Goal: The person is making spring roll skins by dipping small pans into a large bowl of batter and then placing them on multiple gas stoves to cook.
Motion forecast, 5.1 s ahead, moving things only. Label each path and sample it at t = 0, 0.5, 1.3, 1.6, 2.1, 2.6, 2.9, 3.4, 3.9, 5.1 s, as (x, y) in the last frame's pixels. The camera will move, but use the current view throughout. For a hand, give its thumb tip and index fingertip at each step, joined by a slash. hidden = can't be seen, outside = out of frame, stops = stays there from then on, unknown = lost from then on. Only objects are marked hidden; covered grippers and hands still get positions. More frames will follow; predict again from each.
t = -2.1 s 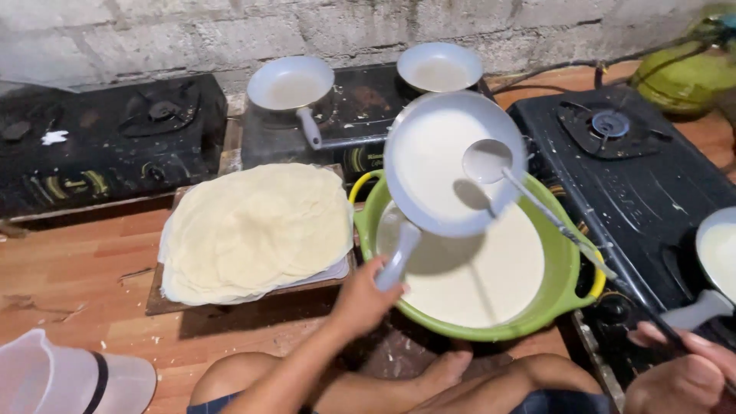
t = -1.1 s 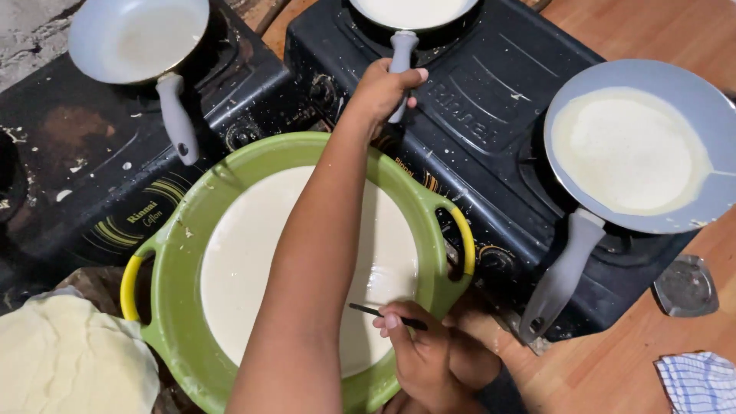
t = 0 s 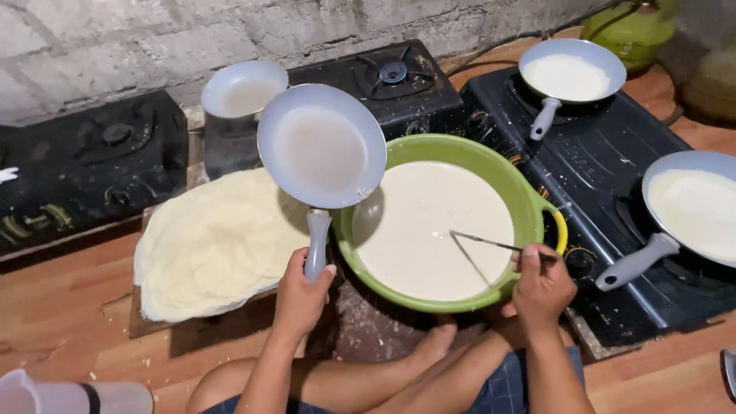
small grey frying pan: (321, 148) (333, 193) (446, 218) (387, 236) (366, 247) (390, 219) (410, 127) (395, 55) (363, 57) (363, 57)
small grey frying pan: (243, 90) (243, 90) (243, 90) (243, 90) (243, 90) (243, 90) (243, 90) (243, 90) (243, 90) (294, 179)
long-handled metal ladle: (489, 243) (514, 258) (563, 234) (532, 245) (529, 246) (529, 205) (544, 203) (461, 234) (456, 241) (453, 265)
left hand: (332, 266)/(319, 255) (333, 310)/(325, 299) (391, 329)/(389, 307) (353, 314)/(345, 288) (358, 313)/(345, 316) (354, 367)/(364, 331) (365, 256)/(359, 236) (391, 104)/(384, 105) (323, 102)/(311, 97) (311, 313)/(289, 289)
right hand: (534, 247)/(527, 250) (596, 246)/(583, 250) (679, 314)/(671, 299) (632, 311)/(624, 296) (629, 311)/(619, 301) (659, 291)/(620, 283) (667, 314)/(653, 296) (527, 255)/(520, 256) (527, 255)/(520, 257) (517, 258)/(508, 260)

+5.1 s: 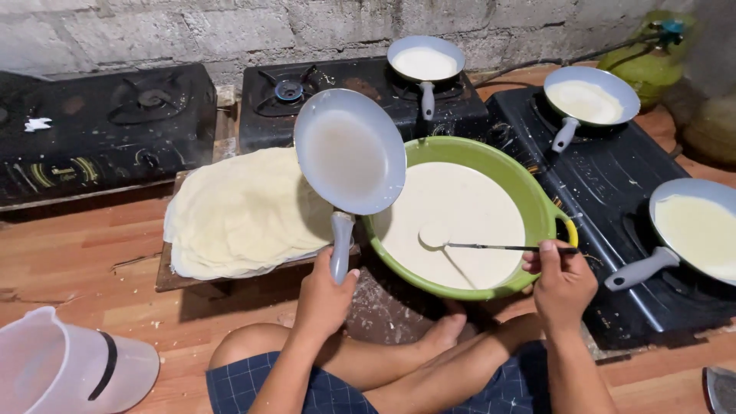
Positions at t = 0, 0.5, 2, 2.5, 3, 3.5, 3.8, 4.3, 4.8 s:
small grey frying pan: (350, 153) (437, 239) (468, 199) (332, 61) (278, 82) stops
long-handled metal ladle: (489, 246) (484, 217) hidden (513, 245) (492, 254) (496, 267) (484, 279) (481, 285) (481, 285)
left hand: (362, 272)/(337, 252) (398, 332)/(392, 320) (416, 327)/(415, 302) (339, 158)/(330, 149) (318, 111)/(313, 114) (356, 134)/(341, 121) (382, 284)/(391, 266) (342, 293)/(341, 279) (336, 292)/(330, 284)
right hand: (551, 243)/(542, 245) (551, 228)/(546, 222) unknown

